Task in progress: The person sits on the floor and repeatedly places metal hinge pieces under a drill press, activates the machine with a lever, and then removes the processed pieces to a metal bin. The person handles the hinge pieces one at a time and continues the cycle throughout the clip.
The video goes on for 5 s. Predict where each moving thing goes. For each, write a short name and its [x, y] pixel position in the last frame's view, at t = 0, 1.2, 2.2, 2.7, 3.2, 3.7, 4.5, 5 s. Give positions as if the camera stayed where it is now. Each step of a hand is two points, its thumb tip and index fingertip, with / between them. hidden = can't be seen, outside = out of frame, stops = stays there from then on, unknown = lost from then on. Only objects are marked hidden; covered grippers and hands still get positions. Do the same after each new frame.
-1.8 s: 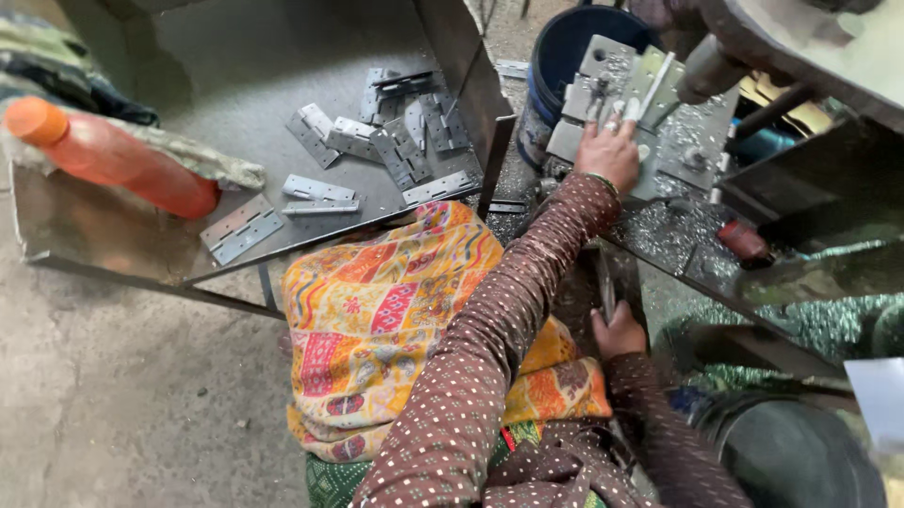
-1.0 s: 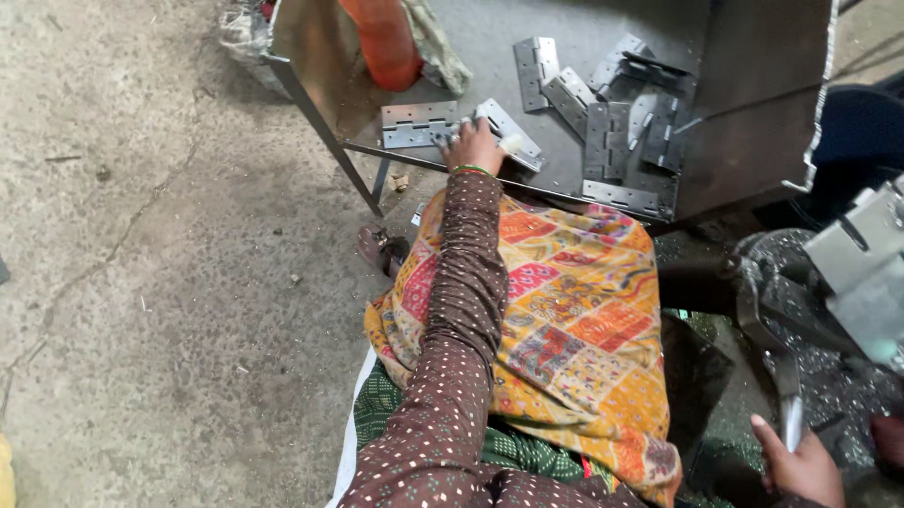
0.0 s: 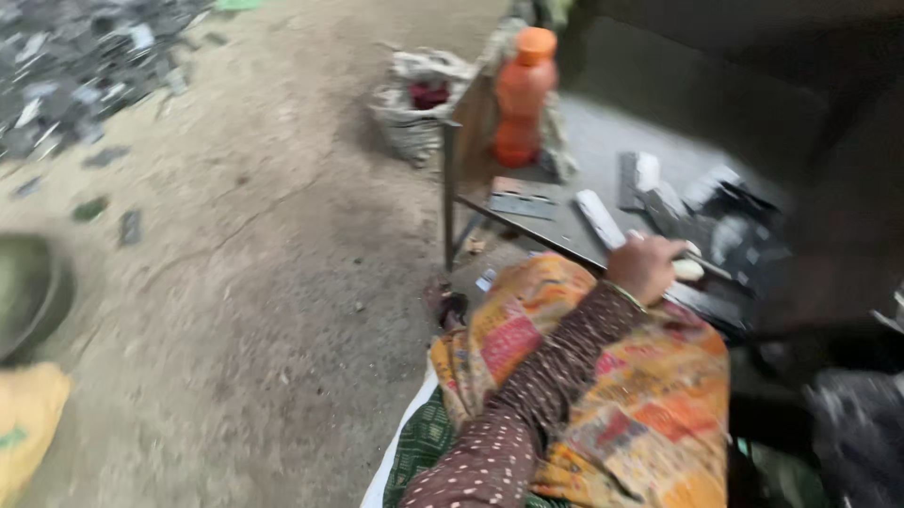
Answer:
steel hinge: [692, 260] outside outside outside outside outside outside outside
left hand: [676, 261]/[687, 244] [848, 420]/[898, 423] [835, 437]/[895, 457] [844, 439]/[881, 444] [834, 418]/[879, 405] [858, 461]/[903, 433] [887, 466]/[896, 447] [884, 462]/[888, 447]
right hand: [801, 480]/outside outside outside outside outside outside outside outside

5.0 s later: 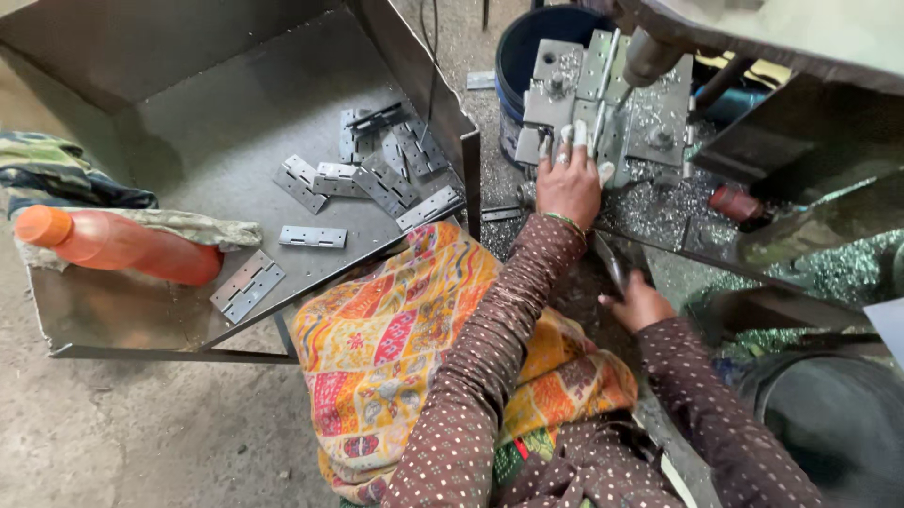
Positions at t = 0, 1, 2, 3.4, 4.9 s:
steel hinge: [597, 130] [602, 114] [599, 114] [606, 83] [588, 142]
left hand: [587, 171]/[582, 159] [598, 153]/[588, 147] [590, 163]/[583, 155] [588, 131]/[588, 131] [579, 186]/[566, 162]
right hand: [602, 294]/[634, 275] [606, 292]/[639, 279] [595, 299]/[625, 283] [601, 299]/[628, 296] [620, 265]/[637, 248]

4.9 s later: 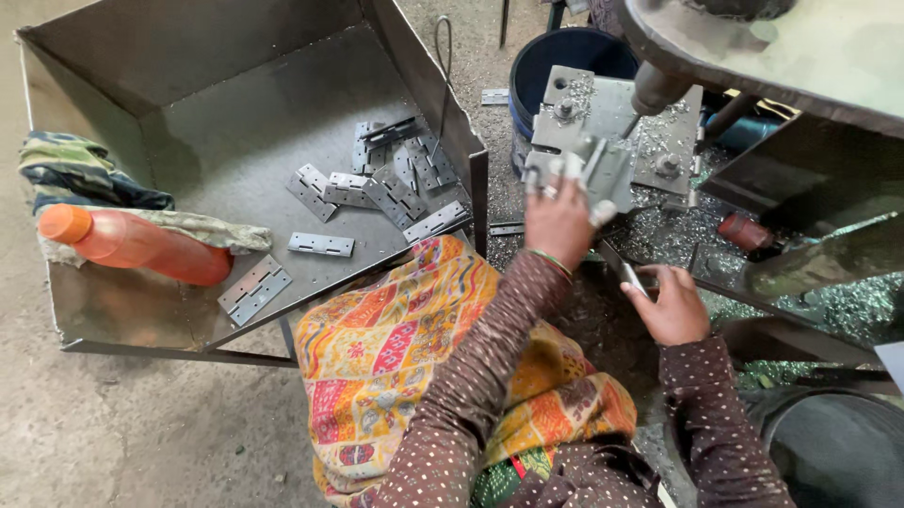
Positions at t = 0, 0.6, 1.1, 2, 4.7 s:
metal drill press lever: [627, 272] [612, 298] [616, 297] [618, 301] hidden
steel hinge: [596, 164] [605, 155] [606, 154] [617, 119] hidden
left hand: [586, 206]/[573, 182] [598, 197]/[596, 177] [600, 199]/[596, 183] [610, 166]/[605, 159] [435, 201]/[414, 172]
right hand: [624, 287]/[643, 270] [596, 319]/[625, 302] [596, 318]/[627, 301] [605, 315]/[633, 314] [611, 230]/[644, 228]

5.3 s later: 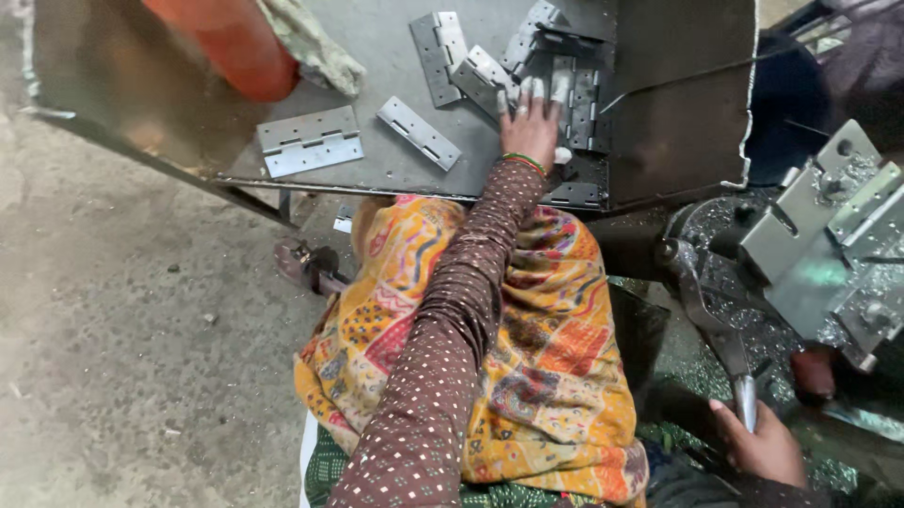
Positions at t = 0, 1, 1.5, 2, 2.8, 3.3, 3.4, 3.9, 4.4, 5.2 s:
metal drill press lever: [743, 388] [682, 347] [651, 287] [647, 278] [657, 324] [627, 336] [640, 333] [652, 334] [649, 332] [630, 340]
steel hinge: [531, 106] [553, 158] hidden hidden [785, 254] [797, 247] [789, 246] [787, 238] [795, 225] [814, 205]
left hand: [553, 139]/[557, 88] [544, 145]/[546, 137] [620, 202]/[622, 189] [615, 239]/[625, 229] [708, 269]/[720, 250] [729, 270]/[729, 247] [720, 264]/[717, 248] [724, 262]/[727, 242] [731, 248]/[732, 228] [737, 236]/[731, 225]
right hand: [716, 405]/[729, 417] [654, 354]/[673, 347] [623, 312]/[630, 315] [620, 299]/[627, 298] [635, 346]/[659, 349] [607, 346]/[627, 350] [617, 351]/[637, 354] [625, 346]/[645, 356] [621, 347]/[643, 358] [613, 348]/[642, 347]

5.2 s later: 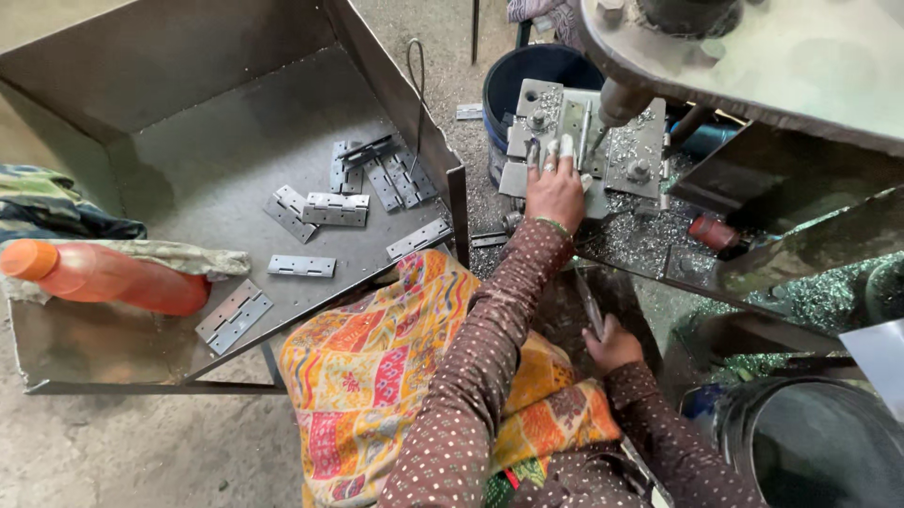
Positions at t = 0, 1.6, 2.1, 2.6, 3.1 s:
metal drill press lever: [590, 308] [600, 284] [619, 276] [611, 281] [603, 286]
steel hinge: [582, 134] [577, 193] [556, 174] [565, 161] [573, 148]
left hand: [573, 184]/[568, 179] [568, 235]/[566, 217] [632, 177]/[638, 153] unknown
right hand: [579, 323]/[606, 306] [600, 295]/[623, 280] [609, 275]/[628, 268] unknown

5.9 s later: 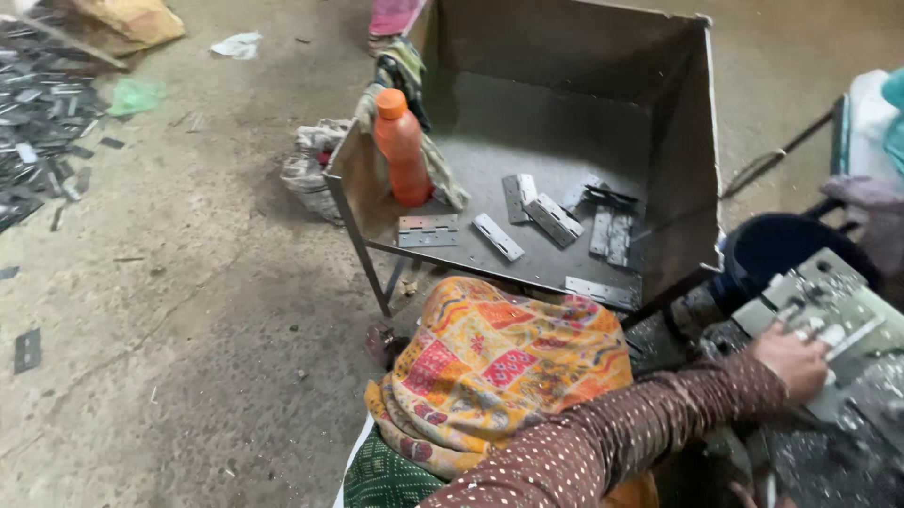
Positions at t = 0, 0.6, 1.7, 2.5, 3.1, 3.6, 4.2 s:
metal drill press lever: [767, 487] [735, 493] [723, 507] outside [777, 493] [749, 493] [733, 492]
steel hinge: [852, 339] [844, 351] [870, 333] [877, 330] stops
steel hinge: [600, 292] [600, 292] [600, 292] [614, 294] [630, 259] [808, 341] [824, 375]
left hand: [810, 382]/[802, 372] [794, 380]/[791, 375] [805, 380]/[808, 376] [606, 300]/[620, 285] [615, 268]/[622, 258] [764, 376]/[755, 371] [778, 401]/[780, 389]
right hand: [726, 455]/[749, 481] [702, 497]/outside [689, 500]/outside outside [726, 448]/[752, 463] [722, 486]/[755, 484] [707, 499]/outside

